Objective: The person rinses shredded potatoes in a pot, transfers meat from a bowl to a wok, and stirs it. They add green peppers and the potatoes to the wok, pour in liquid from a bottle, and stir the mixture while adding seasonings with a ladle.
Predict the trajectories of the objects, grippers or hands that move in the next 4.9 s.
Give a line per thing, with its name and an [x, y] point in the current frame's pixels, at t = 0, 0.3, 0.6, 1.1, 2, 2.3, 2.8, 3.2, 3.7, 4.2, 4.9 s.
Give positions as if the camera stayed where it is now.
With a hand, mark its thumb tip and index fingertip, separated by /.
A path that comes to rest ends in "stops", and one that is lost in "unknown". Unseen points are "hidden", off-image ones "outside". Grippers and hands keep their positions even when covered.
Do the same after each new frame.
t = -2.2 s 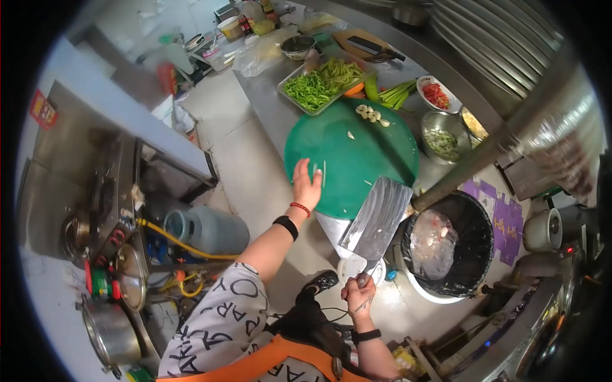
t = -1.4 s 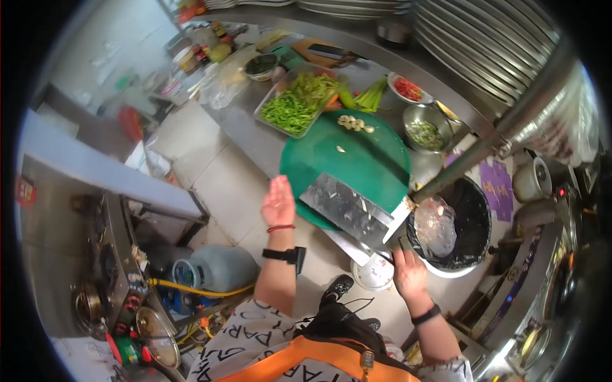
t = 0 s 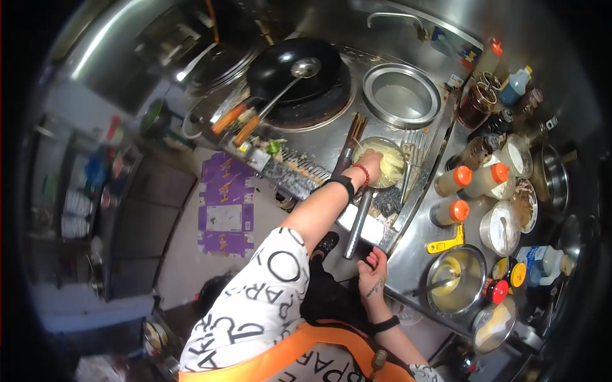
long-handled steel pot: [377, 170] [377, 168] [378, 165] [379, 164] [379, 164] [379, 163] [378, 166] [376, 168] [381, 157] [392, 146] [400, 116]
shredded potatoes: [384, 165] [385, 166] [380, 162] [382, 165] [381, 174] [383, 167] [380, 172] [385, 165] [387, 166] [402, 157] [401, 129]
left hand: [380, 163]/[384, 154] [377, 164]/[386, 161] [353, 193]/[352, 193] [372, 169]/[393, 168] [386, 175]/[390, 174] [377, 159]/[397, 169] [389, 168]/[396, 174] [364, 161]/[395, 172] [370, 163]/[399, 159] [379, 161]/[408, 139] [422, 140]/[426, 128]
right hand: [360, 263]/[374, 250] [349, 236]/[356, 233] [361, 232]/[363, 233] [360, 231]/[364, 231] [360, 230]/[363, 230] [361, 231]/[365, 231] [359, 233]/[364, 234] [357, 236]/[361, 238] [353, 227]/[356, 226] [371, 224]/[375, 223] [413, 200]/[422, 189]

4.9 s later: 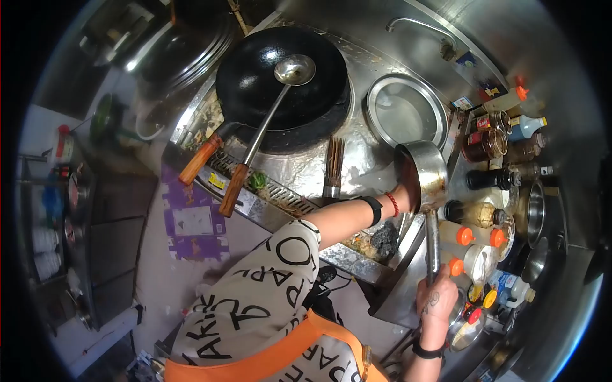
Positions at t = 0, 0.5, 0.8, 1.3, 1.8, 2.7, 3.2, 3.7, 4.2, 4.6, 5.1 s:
long-handled steel pot: [424, 180] [433, 168] [422, 146] [421, 119] [414, 139] [374, 214] [372, 215] [373, 214] [392, 207] [429, 194] [455, 189]
shredded potatoes: [413, 177] [416, 154] [417, 140] [415, 116] [413, 134] [378, 210] [385, 221] [388, 220] [397, 209] [403, 201] [411, 191]
left hand: [437, 201]/[441, 182] [441, 182]/[443, 167] [424, 159]/[431, 150] [394, 166]/[399, 154] [398, 166]/[394, 166] [369, 237]/[392, 215] [372, 227]/[400, 211] [370, 233]/[401, 207] [378, 225]/[401, 184] [438, 212]/[444, 190] [454, 196]/[475, 192]
right hand: [428, 282]/[437, 274] [439, 277]/[448, 268] [414, 234]/[413, 233] [410, 172]/[411, 177] [395, 222]/[396, 219] [353, 288]/[355, 288] [354, 288]/[355, 286] [354, 287]/[354, 287] [376, 294]/[380, 292] [423, 301]/[433, 295] [449, 313]/[465, 298]

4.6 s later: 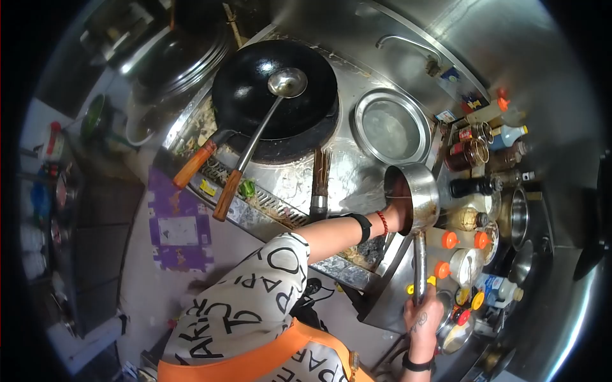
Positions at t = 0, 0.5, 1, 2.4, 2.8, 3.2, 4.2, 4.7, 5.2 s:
long-handled steel pot: [414, 201] [438, 195] [426, 188] [405, 144] [391, 204] [374, 205] [371, 211] stops
shredded potatoes: [388, 208] [397, 198] [405, 188] [404, 140] [394, 200] [381, 203] [373, 205] stops
steel ladle with wooden handle: [257, 136] [257, 136] [257, 136] [257, 136] [257, 136] [257, 136] [304, 120] [544, 251] [532, 261]
left hand: [423, 217]/[428, 197] [438, 199]/[457, 196] [427, 198]/[427, 166] [344, 173]/[351, 169] [351, 156]/[351, 153] [383, 207]/[388, 202] [152, 256]/[152, 249] [169, 229]/[170, 224] [158, 234]/[159, 232]
right hand: [413, 301]/[422, 295] [439, 310]/[454, 294] [412, 290]/[416, 285] [391, 218]/[390, 214] [368, 282]/[369, 277] [349, 271]/[349, 269] [282, 184]/[266, 177] [523, 301]/[523, 285] [513, 267]/[513, 266]

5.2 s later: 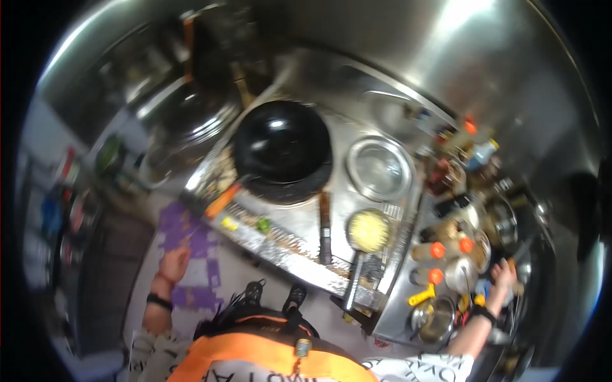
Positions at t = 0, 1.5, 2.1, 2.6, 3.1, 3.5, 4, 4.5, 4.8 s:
steel ladle with wooden handle: [521, 251] [332, 169] [519, 239] [480, 220] [164, 198] [98, 189] [65, 239] [74, 245] [69, 241]
left hand: [188, 256]/[189, 255] [138, 263]/[137, 262] [190, 263]/[189, 259] [162, 275]/[168, 265] unknown
right hand: [502, 260]/[503, 260] [326, 238]/[303, 219] [496, 260]/[495, 260] [459, 284]/[463, 265] unknown

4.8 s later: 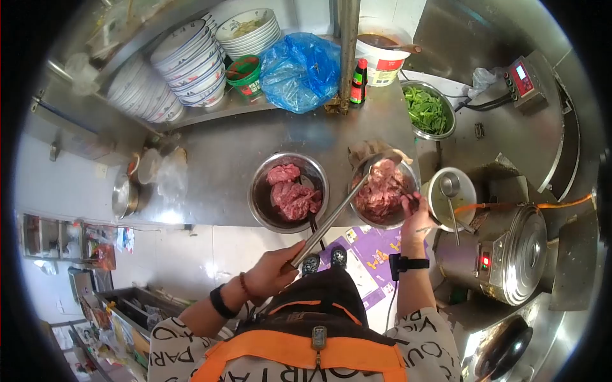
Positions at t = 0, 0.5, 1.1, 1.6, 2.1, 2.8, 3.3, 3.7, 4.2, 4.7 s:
steel ladle with wooden handle: [337, 212] [332, 212] [320, 224] [302, 220] [304, 226] [295, 233] [285, 234] [282, 234] [291, 228] [287, 225]
pair of dark chopsticks: [407, 197] [423, 216] [404, 191] [421, 221] [401, 217] [417, 222] [416, 224] [420, 202] [400, 226] [399, 229]
portion of raw sliced meat: [383, 178] [385, 186] [377, 175] [358, 164] [370, 181] [365, 183] [352, 181] [350, 180] [358, 168] [356, 168]
left hand: [295, 271]/[304, 242] [288, 266]/[300, 237] [279, 276]/[291, 248] [269, 271]/[282, 245] [268, 275]/[281, 250] [254, 274]/[272, 254] [246, 276]/[264, 253] [243, 279]/[261, 255] [257, 271]/[272, 246] [246, 272]/[263, 244]
right hand: [425, 196]/[418, 195] [428, 212]/[425, 213] [420, 197]/[414, 195] [426, 217]/[424, 215] [418, 227]/[414, 225] [428, 220]/[423, 217] [429, 224]/[422, 220] [437, 224]/[432, 220] [411, 229]/[406, 228] [404, 224]/[401, 223]

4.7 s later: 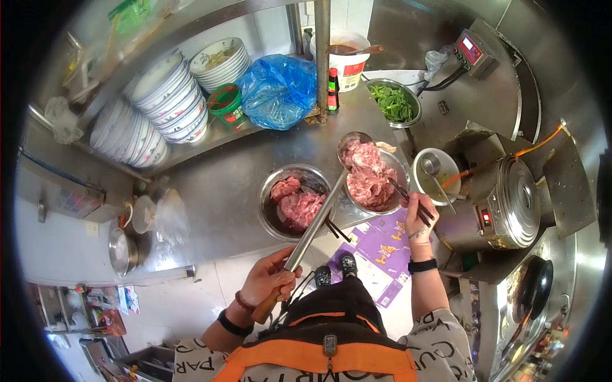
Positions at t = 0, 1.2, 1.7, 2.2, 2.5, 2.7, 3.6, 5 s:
steel ladle with wooden handle: [318, 221] [327, 225] [324, 222] [336, 232] [337, 226] [344, 217] [529, 257] [546, 314]
pair of dark chopsticks: [410, 200] [408, 206] [406, 211] [418, 209] [400, 214] [392, 215] hidden hidden
portion of raw sliced meat: [361, 157] [373, 165] [380, 150] [398, 162] [400, 155] [413, 148] [566, 244] [550, 291]
left hand: [292, 277]/[298, 247] [301, 274]/[309, 249] [287, 276]/[304, 251] [300, 288]/[315, 261] [296, 286]/[312, 259] [299, 285]/[315, 255] [505, 284]/[510, 268] [519, 266]/[518, 264]
right hand: [413, 194]/[409, 195] [411, 202]/[409, 203] [410, 204]/[407, 206] [423, 203]/[416, 205] [398, 207]/[397, 208] [390, 209]/[390, 207] [426, 330]/[433, 318] [535, 331]/[533, 333]

